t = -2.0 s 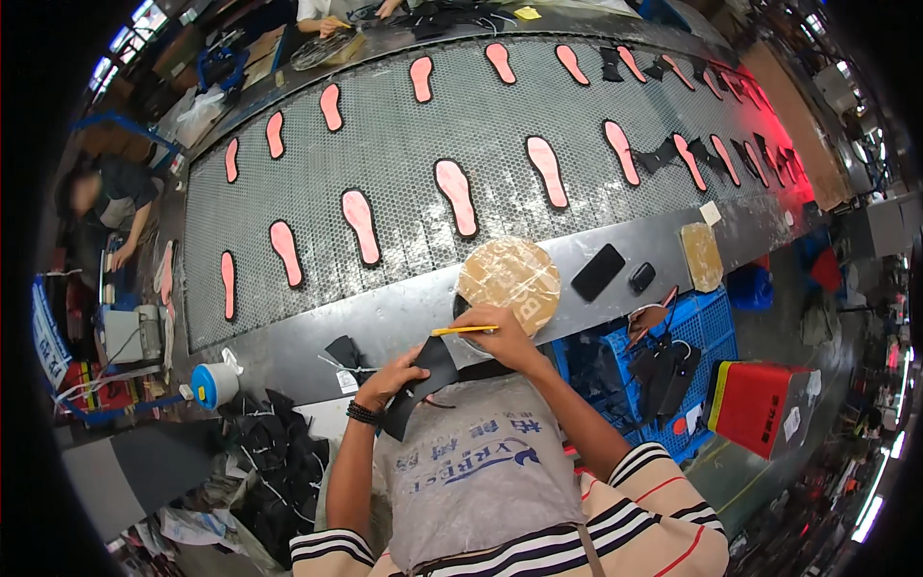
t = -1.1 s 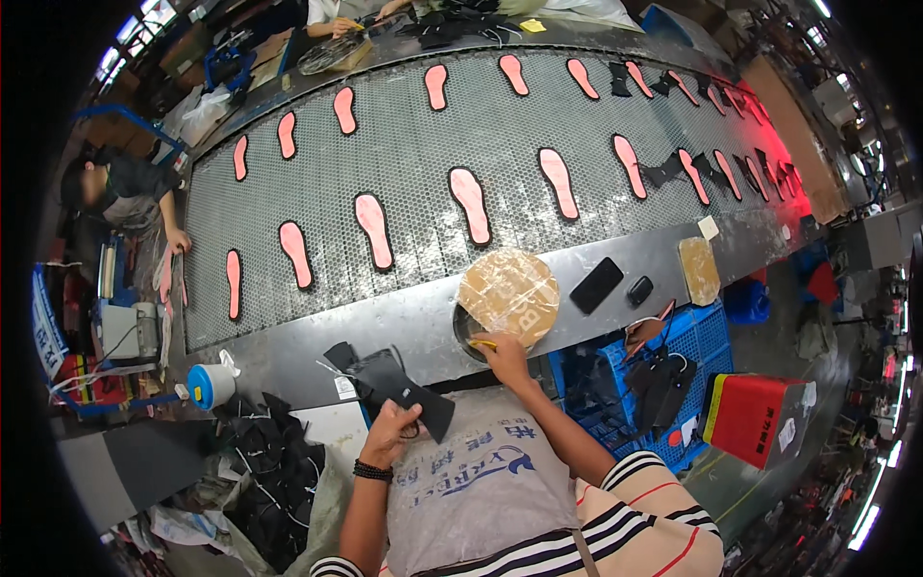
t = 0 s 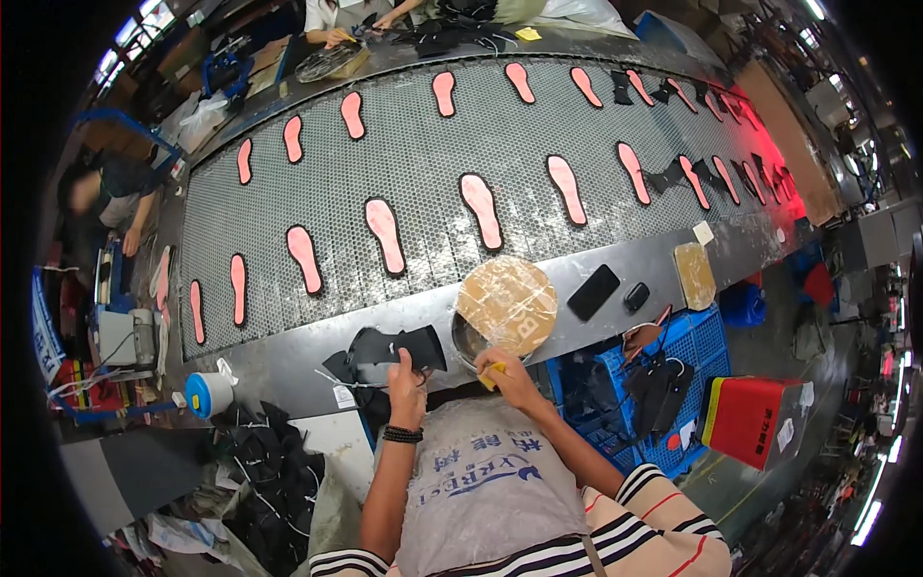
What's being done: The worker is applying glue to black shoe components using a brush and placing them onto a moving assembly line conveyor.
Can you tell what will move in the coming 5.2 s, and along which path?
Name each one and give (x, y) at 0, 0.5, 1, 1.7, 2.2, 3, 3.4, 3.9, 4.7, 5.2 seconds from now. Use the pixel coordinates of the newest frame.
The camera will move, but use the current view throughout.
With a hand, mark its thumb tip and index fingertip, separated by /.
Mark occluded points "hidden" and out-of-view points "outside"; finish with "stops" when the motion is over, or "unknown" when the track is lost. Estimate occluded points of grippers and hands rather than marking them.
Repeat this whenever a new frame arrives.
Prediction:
yellow glue brush: (492, 374) (494, 362) (496, 351) (475, 353) (476, 348) (544, 358) (573, 377) (527, 413) (488, 418) (473, 396)
black shoe upper piece: (397, 351) (413, 337) (403, 332) (404, 344) (406, 343) (444, 290) (597, 175) stops
left hand: (401, 352)/(409, 366) (432, 353)/(426, 359) (437, 343)/(427, 336) (433, 352)/(419, 349) (435, 353)/(422, 348) (467, 309)/(463, 298) (568, 183)/(556, 164) (433, 490)/(434, 486) (464, 473)/(465, 476) (488, 437)/(483, 436)
right hand: (485, 368)/(479, 364) (488, 347)/(483, 357) (491, 349)/(488, 347) (473, 353)/(467, 348) (472, 346)/(467, 342) (543, 355)/(538, 350) (573, 374)/(567, 369) (527, 417)/(517, 412) (490, 422)/(484, 420) (474, 398)/(471, 397)

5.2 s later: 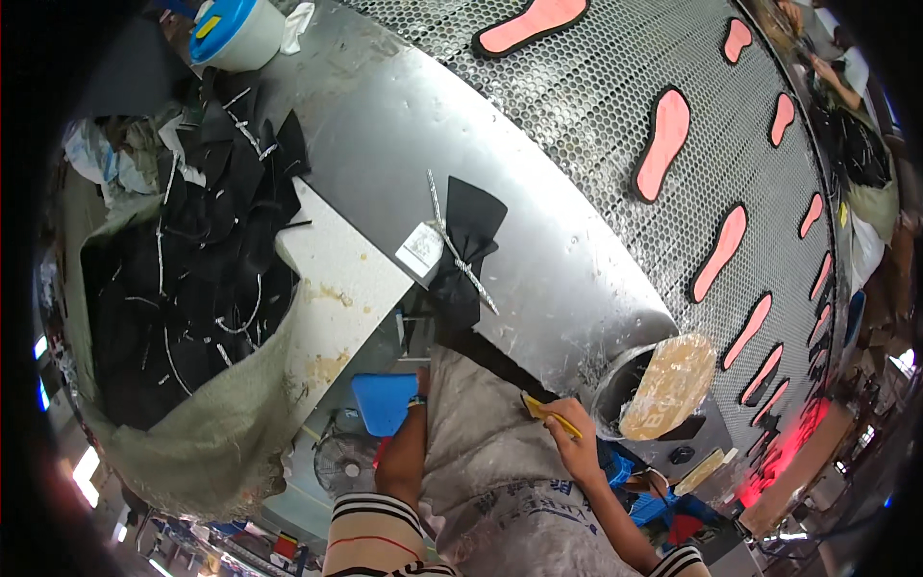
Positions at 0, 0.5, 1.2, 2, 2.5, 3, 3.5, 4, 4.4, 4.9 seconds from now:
yellow glue brush: (551, 415) (526, 405) (536, 410) (517, 394) (585, 442) (557, 429) (578, 448) (611, 392) (618, 410) (613, 422)
black shoe upper piece: (464, 252) (464, 252) (464, 252) (464, 252) (461, 243) (505, 362) (534, 440) (553, 366) (555, 370) (508, 411)
left hand: (447, 373)/(442, 364) (368, 364)/(362, 363) (395, 340)/(395, 336) (390, 309)/(389, 302) (464, 226)/(432, 201) (486, 348)/(485, 300) (510, 449)/(527, 431) (576, 353)/(575, 343) (578, 341)/(576, 326) (564, 399)/(545, 391)
right hand: (551, 419)/(546, 411) (522, 409)/(514, 397) (534, 420)/(526, 406) (506, 406)/(507, 394) (575, 441)/(588, 437) (544, 423)/(533, 409) (561, 446)/(562, 436) (608, 391)/(618, 384) (615, 406)/(624, 398) (602, 420)/(614, 415)

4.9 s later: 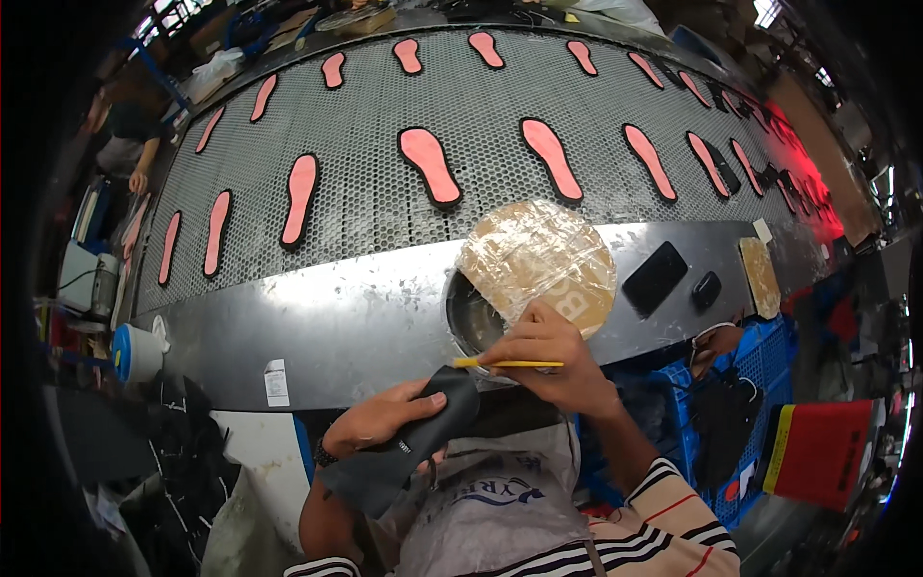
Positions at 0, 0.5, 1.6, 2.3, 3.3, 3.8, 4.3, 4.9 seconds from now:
yellow glue brush: (505, 364) (501, 382) (460, 375) (449, 375) (616, 362) (552, 342) (478, 339) (473, 349)
black shoe upper piece: (407, 444) (399, 445) (341, 399) (319, 349) hidden hidden hidden hidden
tied bundle of black shoe uppers: hidden hidden hidden hidden hidden (162, 420) (179, 398) (208, 367)
left hand: (446, 394)/(450, 406) (438, 398)/(446, 396) (361, 396)/(359, 406) (323, 332)/(350, 352) (412, 97)/(421, 107) (171, 428)/(145, 418) (156, 385)/(150, 392) (211, 377)/(202, 363)
right hand: (496, 373)/(488, 357) (495, 393)/(483, 378) (450, 380)/(443, 361) (436, 371)/(441, 363) (600, 345)/(607, 341) (565, 342)/(566, 327) (506, 332)/(509, 315) (486, 343)/(487, 325)

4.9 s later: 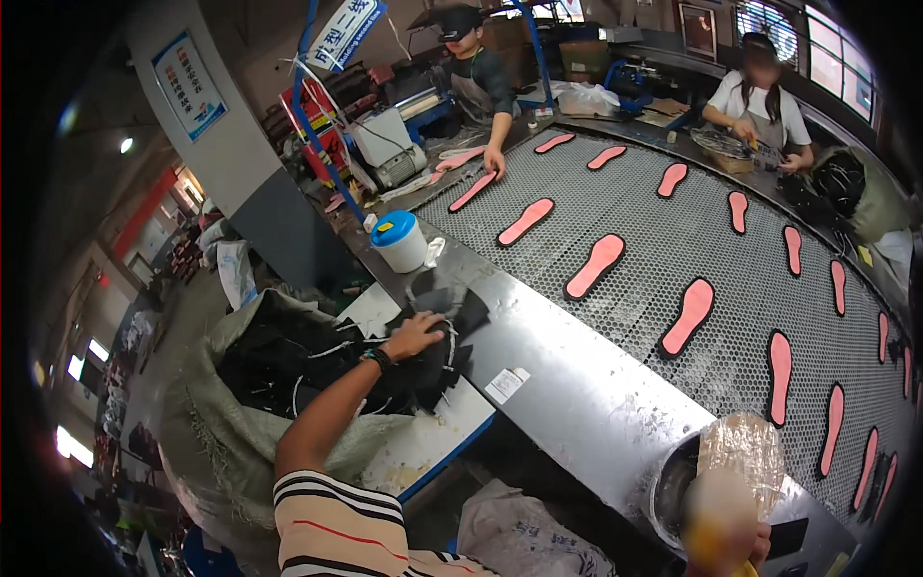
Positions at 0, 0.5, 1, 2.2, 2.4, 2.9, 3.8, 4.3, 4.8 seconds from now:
yellow glue brush: (717, 548) (716, 576) (690, 557) (635, 502) (641, 507) (657, 505) (662, 493) (684, 493) (662, 513)
black shoe upper piece: hidden hidden (478, 304) (586, 474) (602, 478) (594, 473) (596, 459) (580, 471) (568, 496)
tied bundle of black shoe uppers: (440, 326) (495, 313) (499, 324) stops
left hand: (439, 338)/(440, 319) (493, 331)/(485, 302) (480, 306)/(486, 304) (582, 490)/(599, 449) (585, 497)/(604, 456) (602, 476)/(609, 441) (602, 464)/(597, 433) (595, 456)/(595, 430) (586, 489)/(596, 473)
right hand: (728, 551)/(738, 540) outside/(726, 571) (686, 552)/(691, 537) (611, 490)/(618, 475) (606, 492)/(616, 487) (624, 491)/(629, 482) (656, 489)/(663, 480) (672, 487)/(682, 476) (645, 515)/(650, 501)

